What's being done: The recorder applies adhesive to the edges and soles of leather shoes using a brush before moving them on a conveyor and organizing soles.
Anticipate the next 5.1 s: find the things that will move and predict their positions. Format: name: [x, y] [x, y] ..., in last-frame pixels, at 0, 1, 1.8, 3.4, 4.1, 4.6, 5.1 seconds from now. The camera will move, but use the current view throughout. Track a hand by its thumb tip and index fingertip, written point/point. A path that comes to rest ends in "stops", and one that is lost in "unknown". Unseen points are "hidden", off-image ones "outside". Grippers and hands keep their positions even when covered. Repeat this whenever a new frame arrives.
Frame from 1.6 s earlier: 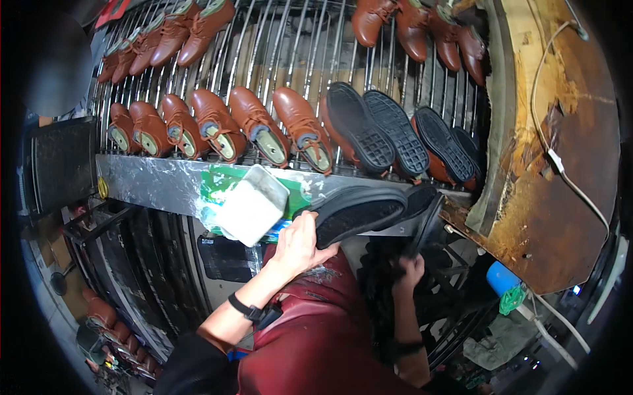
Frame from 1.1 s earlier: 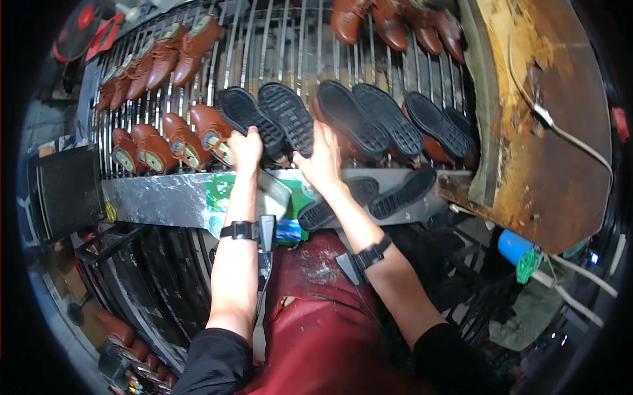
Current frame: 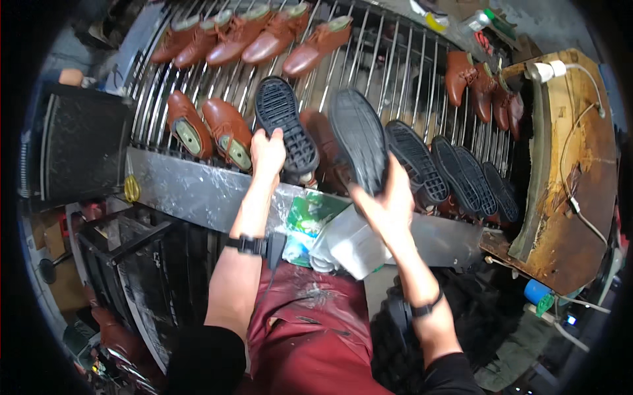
black rubber sole: [286, 124] hidden [309, 179] stops
black rubber sole: [359, 140] hidden [370, 178] stops
brown leather shoe: hidden [124, 347] [238, 237] [253, 261] [254, 265] [257, 270] [260, 258]
white-handled glue brush: hidden hidden [329, 271] [289, 227] [273, 318] [281, 308] [282, 315]
left hand: [279, 128]/[273, 131] [122, 337]/[128, 365] [245, 259]/[211, 248] [249, 260]/[247, 260] [249, 257]/[247, 255] [252, 259]/[250, 254] [249, 247]/[249, 235]
right hand: [356, 190]/[396, 154] [346, 295]/[346, 290] [329, 269]/[335, 270] [284, 227]/[285, 223] [275, 315]/[270, 311] [281, 308]/[281, 304] [280, 321]/[282, 312]

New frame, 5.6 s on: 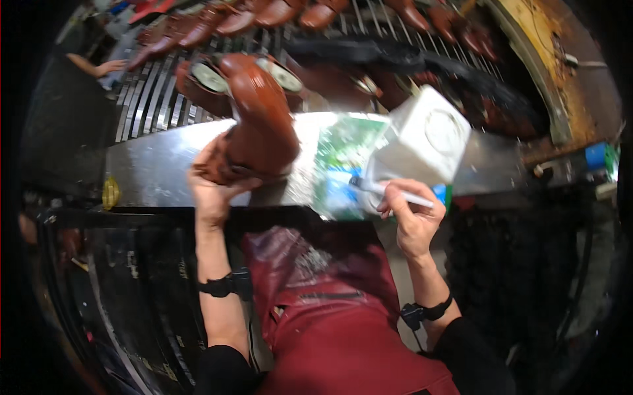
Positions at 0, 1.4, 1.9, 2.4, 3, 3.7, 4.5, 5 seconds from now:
brown leather shoe: [252, 123] [281, 233] [272, 231] [276, 223] [171, 93] [200, 100] stops
brown leather shoe: hidden hidden hidden hidden hidden hidden [214, 280] [270, 238]
white-handled glue brush: [391, 192] [363, 289] [376, 302] [353, 169] [373, 199] [377, 202] [391, 199] [320, 210]
left hand: [254, 187]/[228, 138] [249, 230]/[259, 215] [240, 223]/[260, 211] [255, 225]/[267, 207] [161, 78]/[151, 83] unknown
right hand: [392, 191]/[391, 185] [361, 291]/[360, 284] [373, 318]/[371, 298] [360, 172]/[350, 175] [386, 190]/[383, 203] [397, 192]/[385, 187] [401, 194]/[393, 195] [317, 203]/[314, 205]

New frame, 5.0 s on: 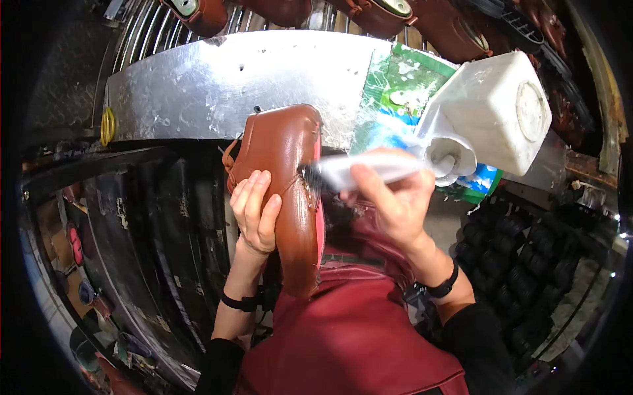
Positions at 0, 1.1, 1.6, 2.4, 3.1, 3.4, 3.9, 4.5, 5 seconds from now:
brown leather shoe: [285, 193] [306, 215] [300, 119] [315, 179] [324, 218] [312, 221] [312, 219] [330, 222] [317, 243]
white-handled glue brush: [361, 172] [396, 289] [463, 228] [454, 182] [386, 276] [395, 284] [429, 303] [432, 220] [435, 261]
left hand: [276, 199]/[275, 193] [292, 182]/[283, 149] [290, 143]/[277, 63] [265, 218]/[256, 171] [266, 202]/[283, 172] [259, 184]/[278, 167] [257, 178]/[292, 158] [253, 210]/[283, 173] [250, 238]/[268, 194]
right hand: [359, 163]/[353, 162] [396, 294]/[392, 279] [445, 251]/[462, 213] [464, 173]/[452, 173] [388, 280]/[384, 272] [388, 293]/[387, 285] [424, 314]/[419, 298] [460, 214]/[443, 209] [446, 266]/[443, 249]

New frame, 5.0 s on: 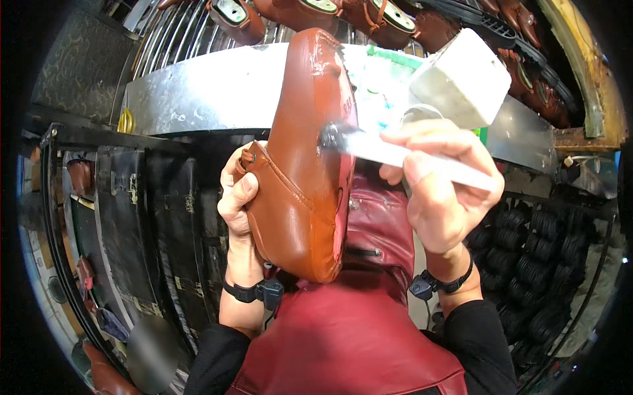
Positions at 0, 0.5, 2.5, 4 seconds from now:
brown leather shoe: [305, 163] [246, 107] [219, 8] [219, 8]
brown leather shoe: hidden hidden [147, 219] [285, 168]
white-handled glue brush: [405, 158] [405, 146] [426, 136] [331, 268]
left hand: [249, 179]/[267, 147] [210, 113]/[203, 96] [178, 250]/[165, 221] [274, 157]/[271, 143]
right hand: [417, 162]/[409, 146] [426, 147]/[414, 150] [414, 128]/[416, 125] [335, 272]/[325, 258]

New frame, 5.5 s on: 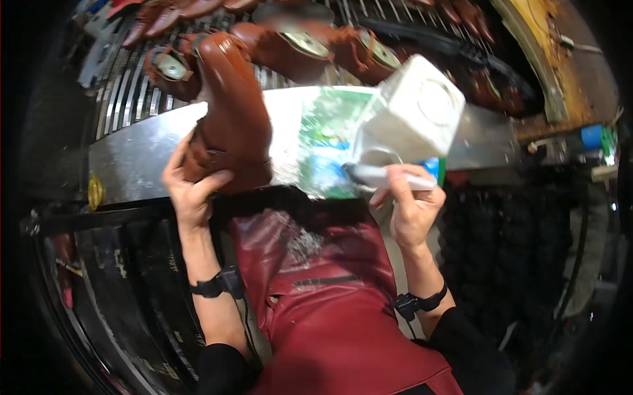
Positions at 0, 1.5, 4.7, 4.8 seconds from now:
brown leather shoe: [232, 117] [264, 226] [162, 85] [162, 85]
white-handled glue brush: [389, 178] [350, 287] [364, 195] [330, 212]
left hand: [229, 176]/[207, 131] [227, 218]/[239, 197] [252, 235]/[242, 226] [260, 237]/[249, 231]
right hand: [389, 174]/[386, 170] [346, 291]/[346, 277] [374, 185]/[365, 185] [335, 203]/[330, 198]

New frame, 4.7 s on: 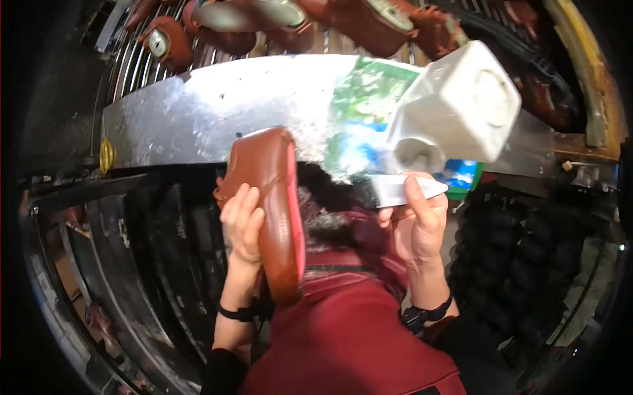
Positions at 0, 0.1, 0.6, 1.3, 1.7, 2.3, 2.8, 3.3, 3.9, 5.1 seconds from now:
brown leather shoe: [267, 207] [269, 207] [269, 211] [280, 221] [282, 197] [245, 78] [301, 211] [292, 217] [272, 212] [145, 49]
white-handled glue brush: [398, 190] [356, 205] [330, 147] [358, 272] [367, 299] [416, 158] [427, 180] [364, 257] [369, 302] [378, 164]
left hand: [264, 213]/[254, 205] [274, 215]/[261, 211] [269, 216]/[262, 211] [278, 205]/[265, 182] [276, 176]/[251, 128] [245, 143]/[218, 90] [267, 244]/[261, 205] [248, 224]/[265, 194] [230, 193]/[252, 178] [142, 35]/[132, 38]
right hand: [411, 181]/[400, 178] [364, 195]/[359, 187] [326, 144]/[323, 144] [361, 277]/[356, 266] [358, 320]/[363, 297] [418, 155]/[416, 148] [448, 166]/[430, 173] [372, 258]/[365, 254] [364, 307]/[363, 291] [399, 152]/[387, 163]

